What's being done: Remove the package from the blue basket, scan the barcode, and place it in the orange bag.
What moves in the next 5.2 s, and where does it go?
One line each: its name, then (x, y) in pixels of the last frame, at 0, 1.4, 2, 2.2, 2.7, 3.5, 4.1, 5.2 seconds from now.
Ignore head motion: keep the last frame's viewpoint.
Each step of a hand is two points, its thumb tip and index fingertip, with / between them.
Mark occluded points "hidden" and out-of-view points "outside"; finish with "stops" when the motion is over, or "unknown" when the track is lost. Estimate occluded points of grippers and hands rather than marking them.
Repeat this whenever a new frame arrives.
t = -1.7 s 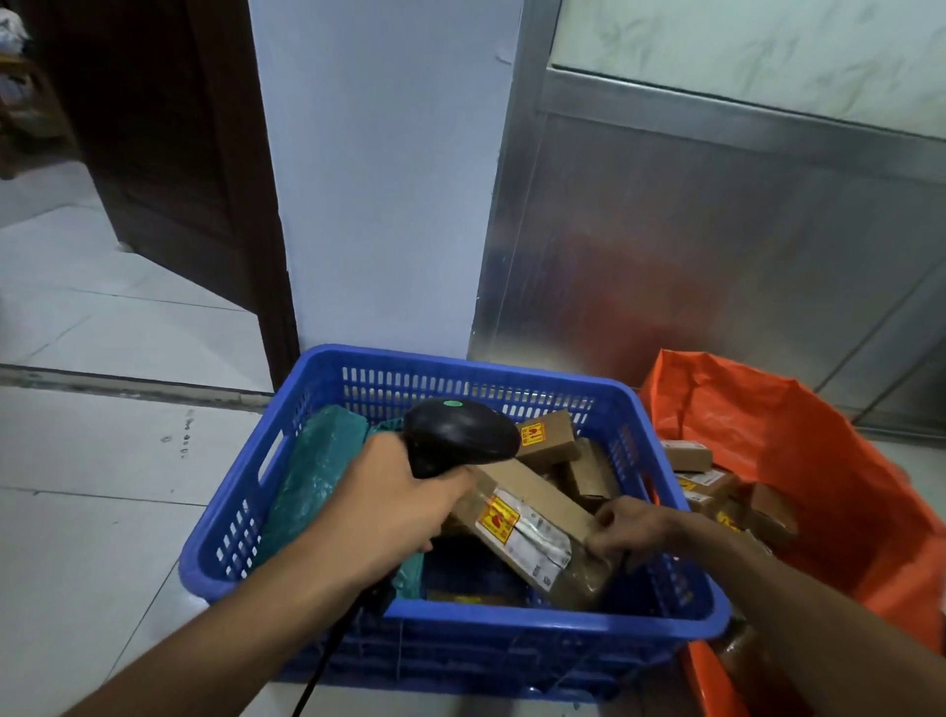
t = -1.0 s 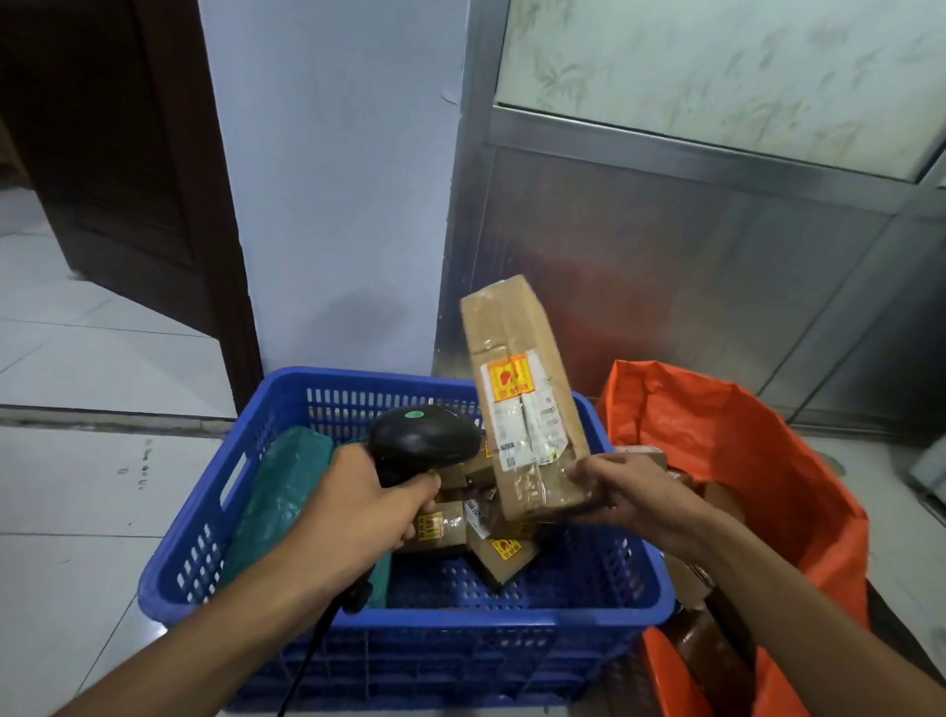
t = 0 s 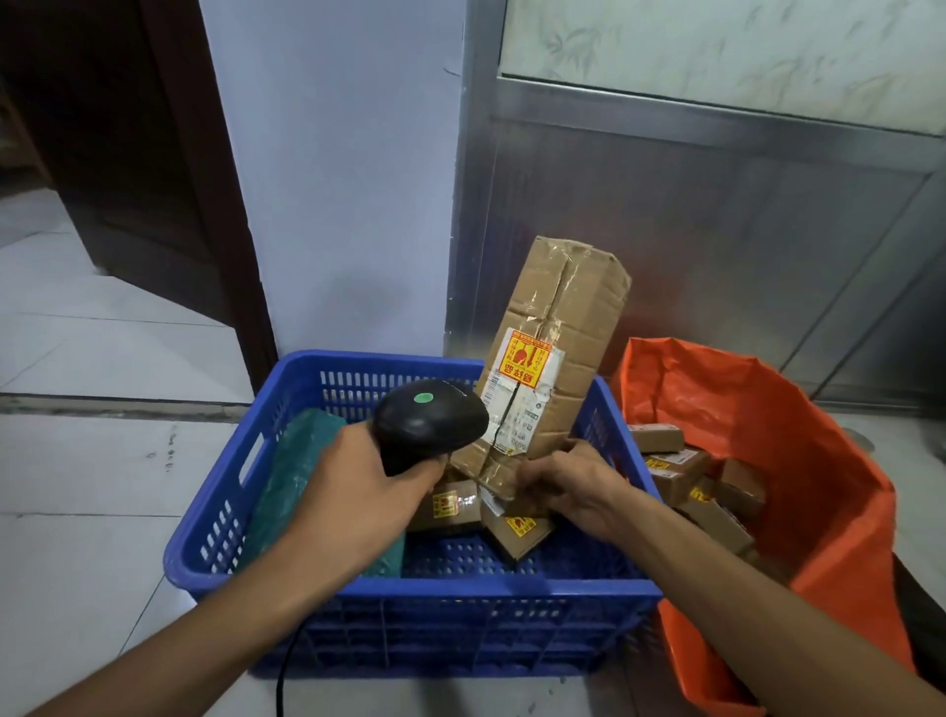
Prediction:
black handheld barcode scanner: (427, 421) (428, 442) (416, 436) (418, 438) (446, 448) (444, 449) (446, 449) (433, 435)
long taped cardboard box: (544, 362) (545, 371) (564, 388) (617, 379) (729, 462) (737, 476) (726, 474) (735, 486)
left hand: (437, 458)/(430, 460) (437, 473)/(429, 490) (426, 472)/(425, 475) (429, 474)/(430, 475) (454, 487)/(445, 508) (452, 488)/(447, 496) (455, 487)/(447, 495) (448, 467)/(442, 464)
right hand: (517, 495)/(511, 459) (513, 480)/(513, 466) (559, 419)/(578, 421) (610, 396)/(622, 411) (750, 451)/(728, 463) (782, 474)/(741, 466) (764, 461)/(726, 465) (509, 479)/(507, 485)

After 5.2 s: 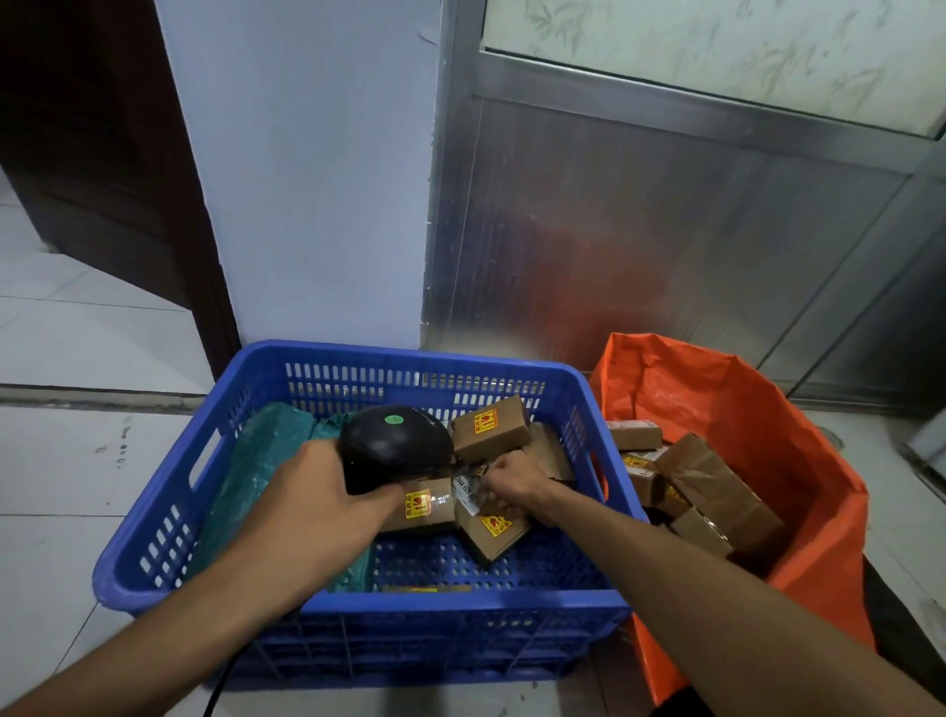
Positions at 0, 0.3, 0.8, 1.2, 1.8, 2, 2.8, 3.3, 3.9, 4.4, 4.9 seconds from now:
black handheld barcode scanner: (395, 445) (383, 427) (398, 426) (407, 413) (416, 415) (421, 417) (420, 415) (416, 405) (398, 406) (394, 400) (378, 401)
small cardboard box with yellow sticker on white label: (491, 429) (491, 429) (491, 429) (487, 423) (497, 429) (492, 432) (492, 420) (471, 424) (481, 424) (484, 405) (466, 403)
left hand: (410, 482)/(404, 477) (392, 460)/(379, 475) (403, 460)/(391, 479) (419, 444)/(404, 465) (421, 442)/(409, 460) (426, 442)/(416, 460) (424, 440)/(415, 457) (417, 433)/(409, 442) (397, 438)/(389, 452) (407, 433)/(395, 443) (385, 434)/(379, 444)
right hand: (483, 482)/(481, 488) (495, 459)/(492, 463) (506, 422)/(518, 432) (500, 422)/(510, 425) (502, 440)/(520, 446) (503, 451)/(518, 432) (502, 421)/(517, 398) (494, 428)/(500, 400) (508, 438)/(523, 401) (502, 429)/(536, 370) (485, 419)/(518, 375)

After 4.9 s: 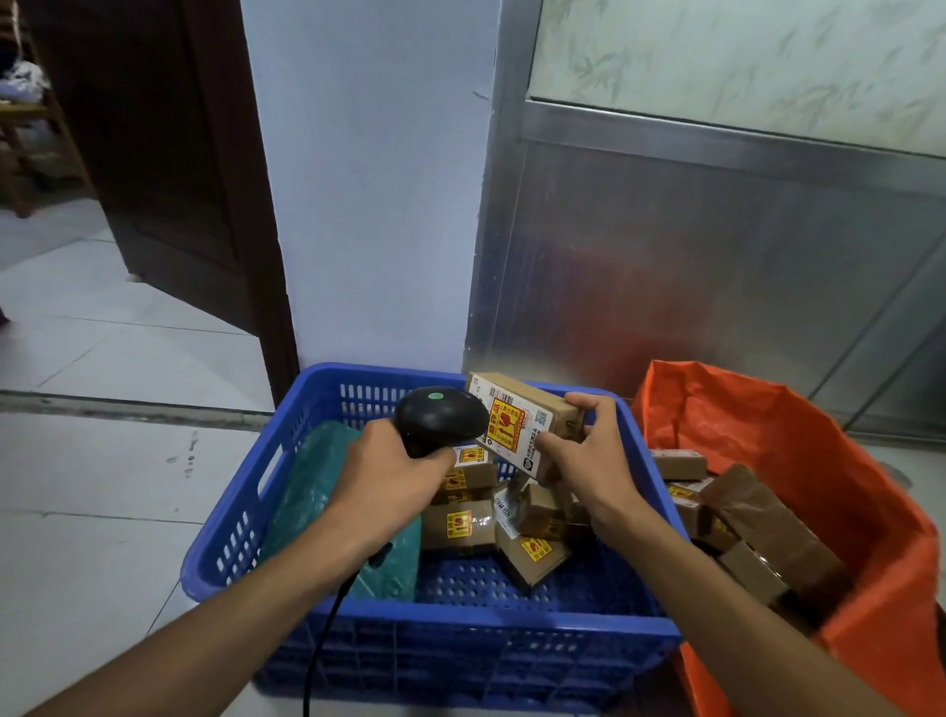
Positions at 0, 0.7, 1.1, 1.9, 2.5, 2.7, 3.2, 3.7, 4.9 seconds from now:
black handheld barcode scanner: (439, 420) (436, 420) (439, 423) (435, 421) (456, 430) (465, 431) (480, 441) (487, 442) (478, 440)
small cardboard box with yellow sticker on white label: (520, 424) (511, 439) (507, 442) (533, 450) (640, 433) (688, 439) (793, 505) (802, 545) hidden
left hand: (445, 451)/(439, 460) (445, 450)/(438, 462) (446, 453)/(440, 462) (440, 456)/(439, 467) (460, 463)/(458, 491) (468, 470)/(469, 491) (480, 481)/(483, 503) (491, 481)/(492, 503) (478, 473)/(478, 486)
right hand: (535, 440)/(565, 399) (534, 441)/(558, 403) (531, 445)/(553, 406) (546, 438)/(563, 440) (645, 426)/(654, 435) (693, 435)/(695, 443) (809, 493)/(790, 499) (805, 559)/(804, 562) (708, 482)/(694, 474)

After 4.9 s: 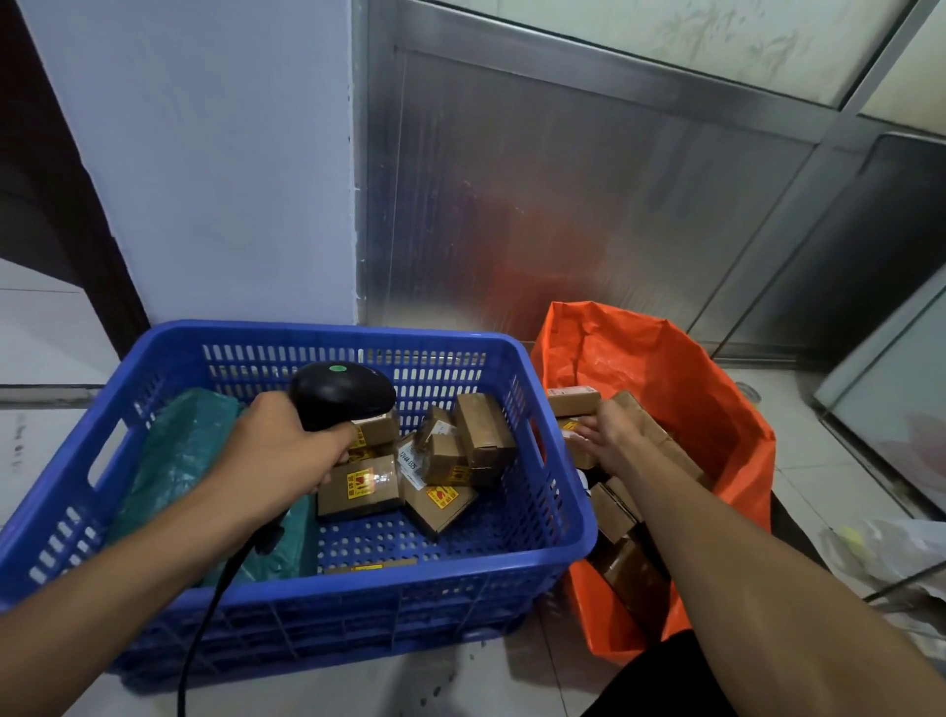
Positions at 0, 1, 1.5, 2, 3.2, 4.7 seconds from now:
black handheld barcode scanner: (340, 396) (320, 381) (321, 387) (317, 381) (319, 375) (349, 411)
small cardboard box with white shipping label: (483, 429) (464, 415) (463, 411) (461, 416) (433, 358) (425, 386)
left hand: (342, 434)/(343, 447) (328, 411)/(317, 430) (324, 420)/(316, 436) (325, 413)/(313, 432) (324, 416)/(314, 428) (349, 447)/(338, 464)
right hand: (593, 416)/(583, 409) (473, 437)/(489, 434) (453, 450)/(488, 415) (461, 437)/(492, 416) (496, 357)/(482, 366) (482, 379)/(465, 386)

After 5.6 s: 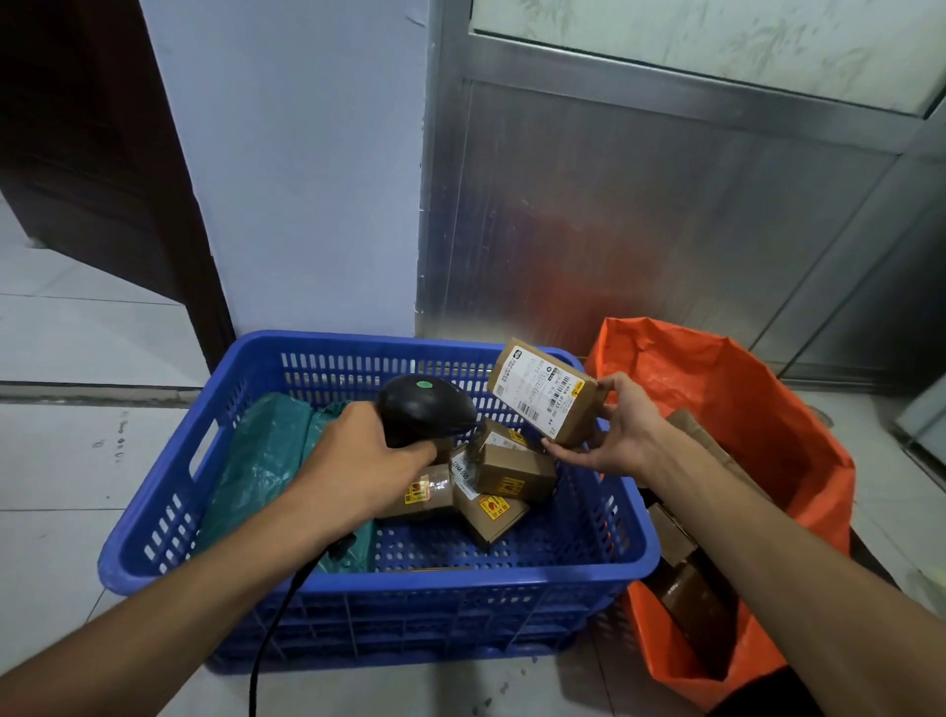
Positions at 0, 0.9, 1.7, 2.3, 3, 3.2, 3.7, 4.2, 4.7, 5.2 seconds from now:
black handheld barcode scanner: (424, 409) (430, 419) (429, 421) (423, 415) (407, 407) (407, 403) (397, 405) (402, 398) (396, 401) (413, 399)
small cardboard box with white shipping label: (545, 392) (693, 440) hidden hidden hidden hidden hidden hidden hidden hidden
small cardboard box with white label and yellow stickers: (514, 473) (514, 473) (514, 473) (514, 473) (502, 469) (500, 469) (508, 486) (500, 484) (516, 481) (493, 447)
left hand: (429, 446)/(424, 448) (433, 455)/(427, 472) (433, 458)/(429, 469) (422, 451)/(415, 466) (417, 433)/(405, 452) (418, 430)/(406, 446) (411, 426)/(389, 447) (408, 426)/(402, 434) (398, 433)/(394, 439) (419, 435)/(409, 437)
right hand: (584, 390)/(569, 394) (734, 439)/(700, 442) (659, 470)/(642, 481) (594, 428)/(581, 435) (499, 480)/(503, 461) (503, 483)/(504, 450) (504, 491)/(500, 462) (490, 485)/(498, 461) (486, 474)/(501, 462) (492, 454)/(486, 427)

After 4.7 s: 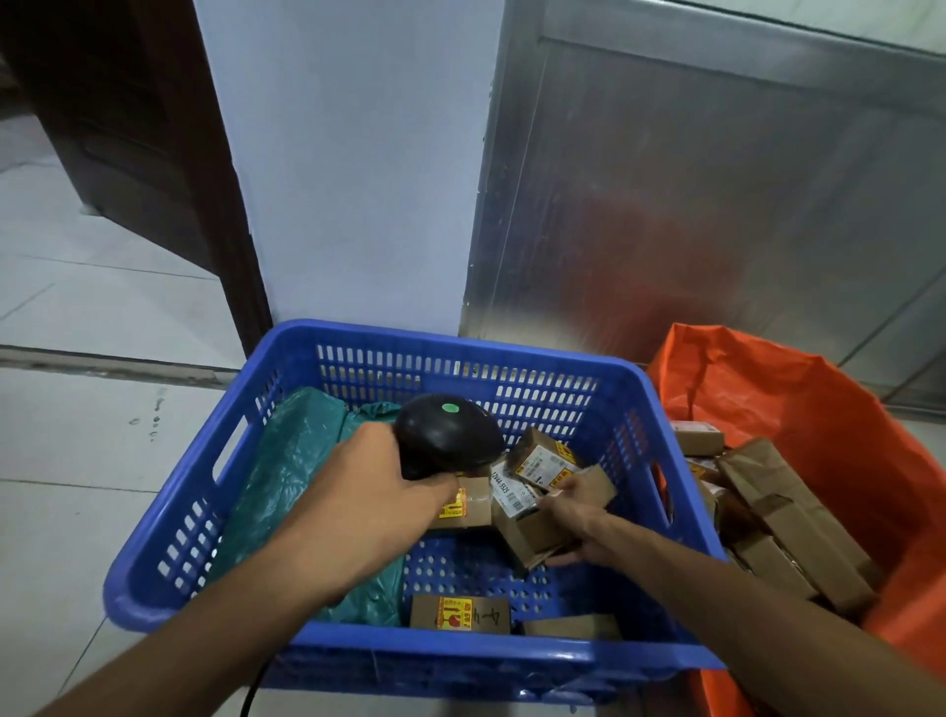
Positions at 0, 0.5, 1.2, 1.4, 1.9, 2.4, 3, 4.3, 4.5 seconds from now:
black handheld barcode scanner: (448, 436) (470, 439) (480, 443) (482, 444) (472, 445) (479, 457) (482, 459) (493, 464) (495, 465)
small cardboard box with white label and yellow stickers: (566, 510) (554, 489) (595, 526) (575, 495) (567, 475) (577, 479) (579, 482) (810, 440) (864, 479)
left hand: (448, 477)/(442, 485) (475, 486)/(463, 488) (487, 487)/(476, 492) (481, 485)/(474, 501) (477, 490)/(472, 506) (486, 502)/(481, 509) (487, 502)/(480, 517) (496, 512)/(491, 533) (501, 512)/(496, 521)
right hand: (535, 503)/(551, 488) (554, 498)/(548, 464) (585, 528)/(579, 511) (570, 510)/(557, 500) (553, 540)/(573, 494) (556, 541)/(589, 495) (558, 542)/(592, 497) (779, 434)/(779, 438) (811, 480)/(824, 495)

